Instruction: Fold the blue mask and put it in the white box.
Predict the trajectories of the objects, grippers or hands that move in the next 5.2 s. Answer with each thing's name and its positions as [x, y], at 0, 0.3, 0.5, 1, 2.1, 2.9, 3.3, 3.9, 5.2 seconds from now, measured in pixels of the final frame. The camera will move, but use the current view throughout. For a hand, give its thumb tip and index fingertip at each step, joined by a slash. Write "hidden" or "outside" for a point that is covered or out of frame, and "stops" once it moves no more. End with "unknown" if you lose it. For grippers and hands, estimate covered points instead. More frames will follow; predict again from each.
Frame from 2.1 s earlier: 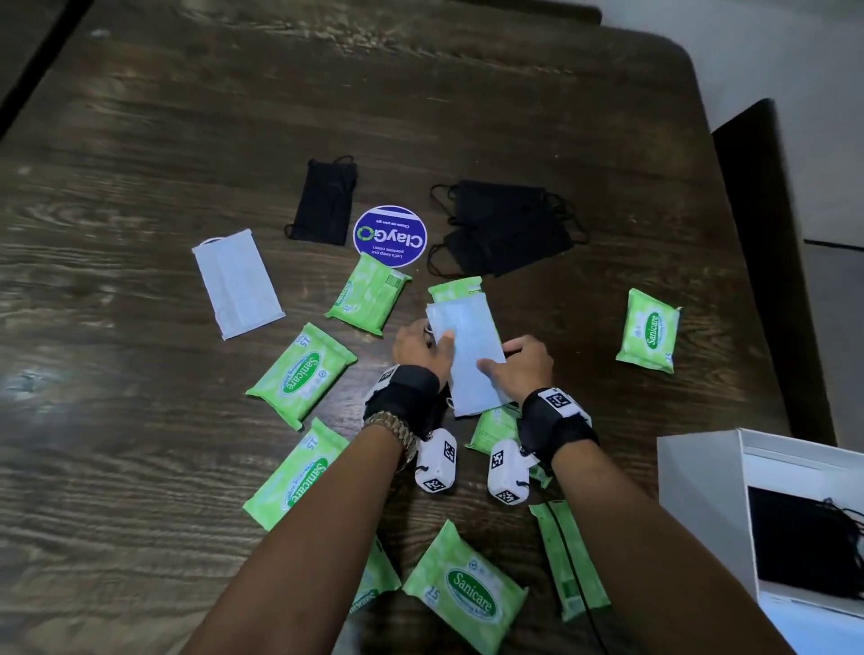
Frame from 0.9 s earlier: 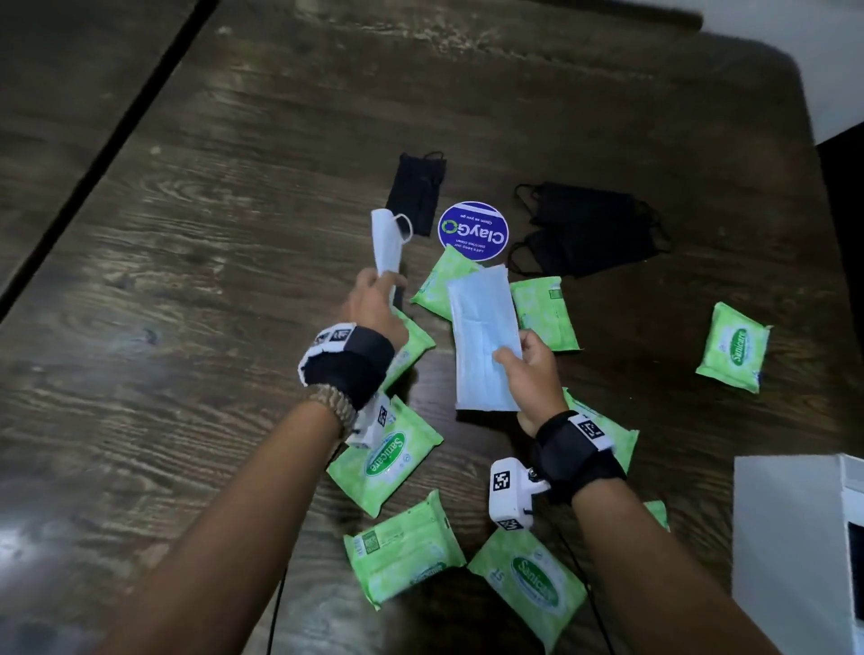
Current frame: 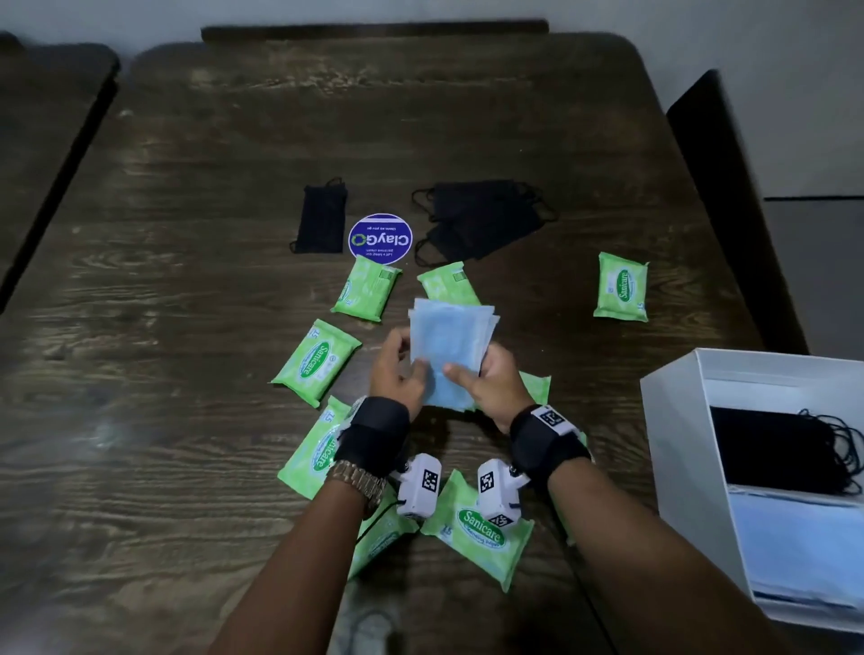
stack of blue masks: [450, 351] [439, 378] [464, 371] [558, 362] outside [861, 558] [839, 560] [848, 562] outside
left hand: [424, 360]/[424, 342] [427, 380]/[419, 368] [451, 358]/[442, 347] [532, 378]/[534, 348] [791, 533]/[790, 494] [742, 524]/[756, 485] [754, 525]/[773, 485] [757, 577]/[774, 484] [812, 426]/[791, 374]
right hand: [443, 370]/[447, 352] [441, 392]/[439, 374] [472, 376]/[471, 353] [536, 383]/[541, 367] outside outside [843, 580]/[813, 535] [858, 576]/[835, 540] outside

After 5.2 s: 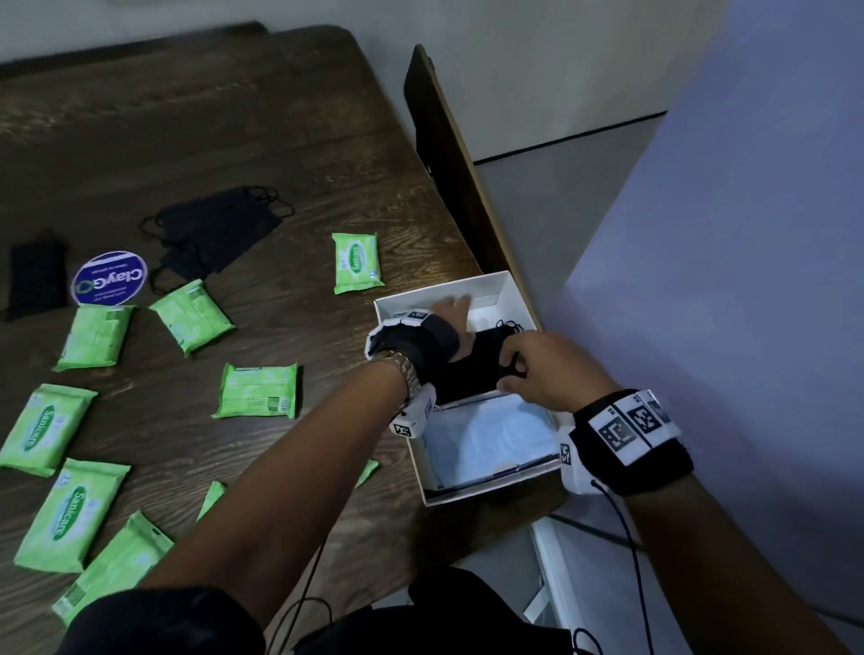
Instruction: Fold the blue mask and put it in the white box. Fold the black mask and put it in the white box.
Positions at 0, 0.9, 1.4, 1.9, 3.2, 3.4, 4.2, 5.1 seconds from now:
large bunch of black masks: [216, 230] [216, 230] [204, 232] [206, 237] [160, 305] [188, 379] [170, 437] [162, 448]
small stack of black masks: [36, 277] [36, 277] [36, 277] [36, 277] [109, 310] [158, 394] [148, 443] hidden
left hand: [471, 335]/[460, 297] [170, 310]/[162, 292] [187, 330]/[199, 313] [182, 305]/[177, 302] [116, 321]/[112, 299] [170, 408]/[152, 377] [137, 476]/[153, 459] [124, 448]/[126, 461]
right hand: [497, 386]/[502, 364] [187, 282]/[179, 288] [214, 250]/[185, 226] [212, 252]/[197, 234] [148, 305]/[146, 287] [171, 371]/[174, 356] [141, 442]/[148, 428] [167, 423]/[167, 444]

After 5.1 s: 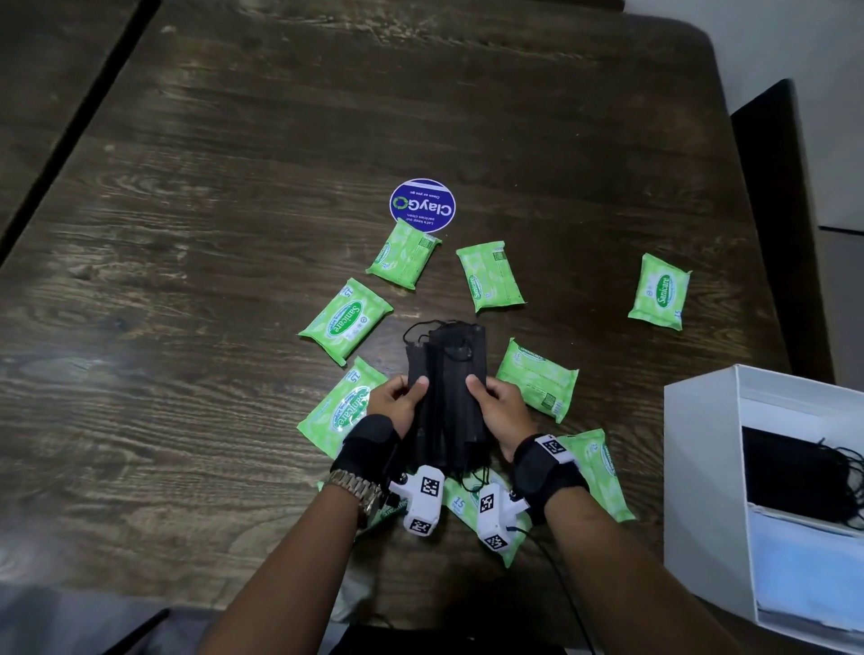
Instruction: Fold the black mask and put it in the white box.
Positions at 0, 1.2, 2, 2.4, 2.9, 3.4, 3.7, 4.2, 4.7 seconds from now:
large bunch of black masks: [454, 396] [460, 392] [444, 395] [452, 399] [423, 374] [455, 404] [454, 406] [420, 395] [454, 393]
small stack of black masks: hidden hidden hidden [385, 396] [385, 406] [386, 415] [381, 419] stops
left hand: [425, 379]/[426, 393] [433, 364]/[442, 361] [410, 370]/[409, 361] [371, 375]/[370, 368] [368, 368]/[384, 372] [376, 402]/[353, 374] [370, 405]/[381, 387] [382, 363]/[400, 381] [376, 408]/[359, 359]
right hand: [469, 376]/[460, 394] [484, 394]/[486, 389] [455, 364]/[455, 379] [442, 402]/[464, 388] [433, 380]/[445, 374] [450, 420]/[483, 405] [459, 413]/[466, 417] [428, 378]/[442, 383] [461, 416]/[497, 389]

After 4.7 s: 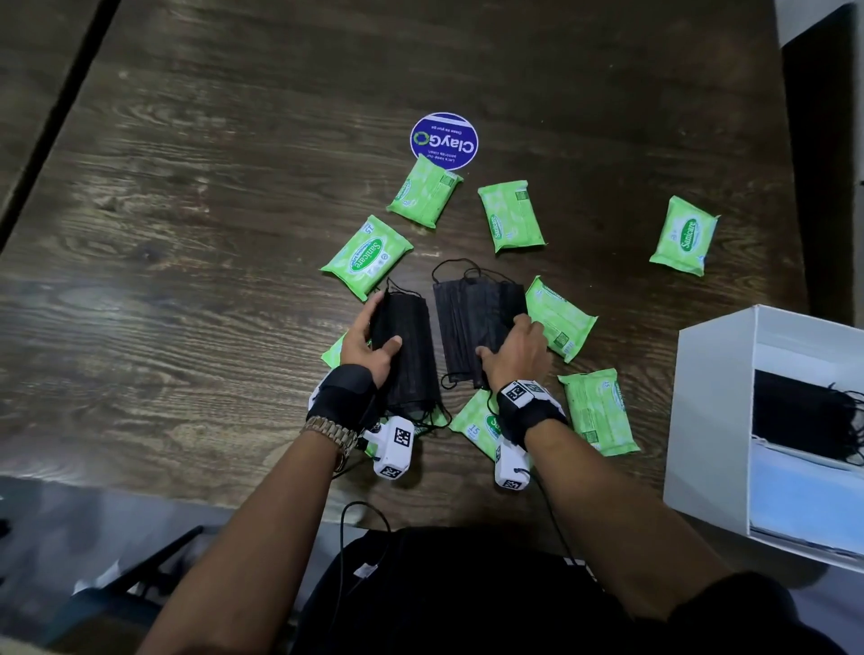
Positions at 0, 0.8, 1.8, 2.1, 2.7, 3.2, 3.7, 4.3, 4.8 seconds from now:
large bunch of black masks: [473, 328] [453, 312] [426, 318] [449, 320] [464, 305] [481, 316] [583, 286] outside outside
left hand: [398, 339]/[382, 292] [408, 281]/[429, 304] [397, 322]/[408, 309] [434, 297]/[442, 311] [460, 317]/[420, 262] [469, 331]/[462, 307] [543, 305]/[532, 296] [781, 346]/[796, 303] [771, 397]/[765, 379]
right hand: [478, 351]/[515, 327] [459, 323]/[461, 303] [465, 309]/[483, 298] [446, 333]/[463, 305] [457, 335]/[470, 307] [463, 331]/[483, 314] [540, 309]/[563, 282] [856, 378]/outside [828, 438]/[853, 416]

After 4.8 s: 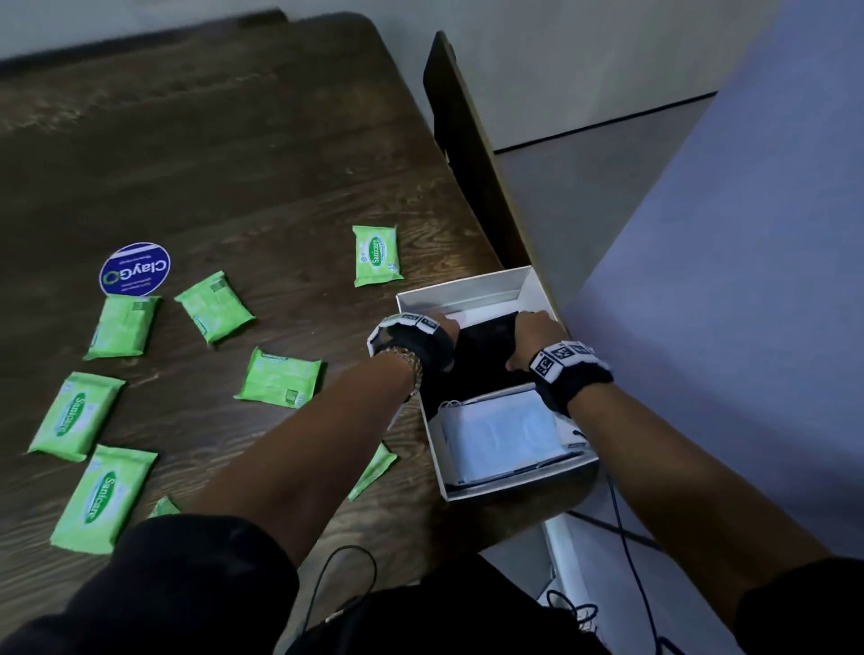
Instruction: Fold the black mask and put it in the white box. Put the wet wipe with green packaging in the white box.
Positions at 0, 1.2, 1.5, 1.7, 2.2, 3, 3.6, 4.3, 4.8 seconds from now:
large bunch of black masks: [483, 351] [481, 360] [467, 366] stops
green wet wipe pack: [103, 498] [103, 498] [103, 498] [103, 498] [103, 498] [139, 446] [353, 299] [416, 306] [456, 311]
green wet wipe pack: [279, 378] [279, 378] [279, 378] [279, 378] [269, 381] [269, 381] [402, 276] [523, 254] [500, 258]
left hand: [454, 359]/[443, 347] [467, 356]/[455, 322] [403, 299]/[395, 290] [323, 320]/[312, 317] [164, 417]/[144, 385] [151, 466]/[107, 436] [369, 308]/[359, 277] [486, 296]/[495, 282] [505, 312]/[504, 304]
right hand: [510, 369]/[524, 340] [484, 355]/[492, 315] [407, 290]/[422, 270] [328, 309]/[343, 289] [277, 439]/[297, 372] [254, 399]/[279, 376] [405, 290]/[403, 269] [538, 275]/[529, 258] [520, 277]/[505, 248]

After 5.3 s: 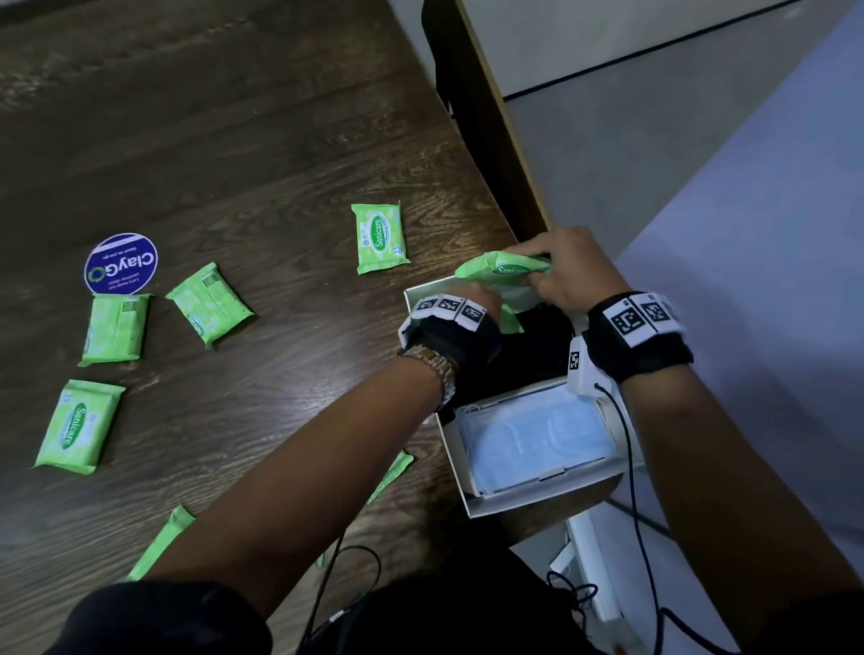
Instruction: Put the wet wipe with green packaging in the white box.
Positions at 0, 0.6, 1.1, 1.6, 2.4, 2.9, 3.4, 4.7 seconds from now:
green wet wipe pack: [505, 317] [482, 316] [462, 335] [461, 324] [456, 323] [461, 340] stops
green wet wipe pack: [502, 269] [482, 295] [474, 316] [477, 309] [464, 294] [451, 304] stops
green wet wipe pack: [302, 523] [302, 523] [302, 523] [302, 523] [302, 523] [302, 523] [302, 523] [291, 431]
green wet wipe pack: [391, 474] [391, 474] [391, 474] [391, 474] [391, 474] [391, 474] [391, 474] [368, 409]
left hand: [484, 322]/[482, 311] [457, 321]/[449, 320] [451, 314]/[449, 298] [460, 330]/[460, 311] [434, 319]/[452, 287] [414, 302]/[408, 285] [228, 430]/[225, 427] [284, 449]/[282, 411]
right hand: [532, 277]/[503, 253] [500, 307]/[473, 296] [476, 353]/[467, 308] [484, 334]/[458, 290] [460, 309]/[479, 299] [475, 325]/[509, 295] [292, 426]/[311, 400] [338, 413]/[362, 390]

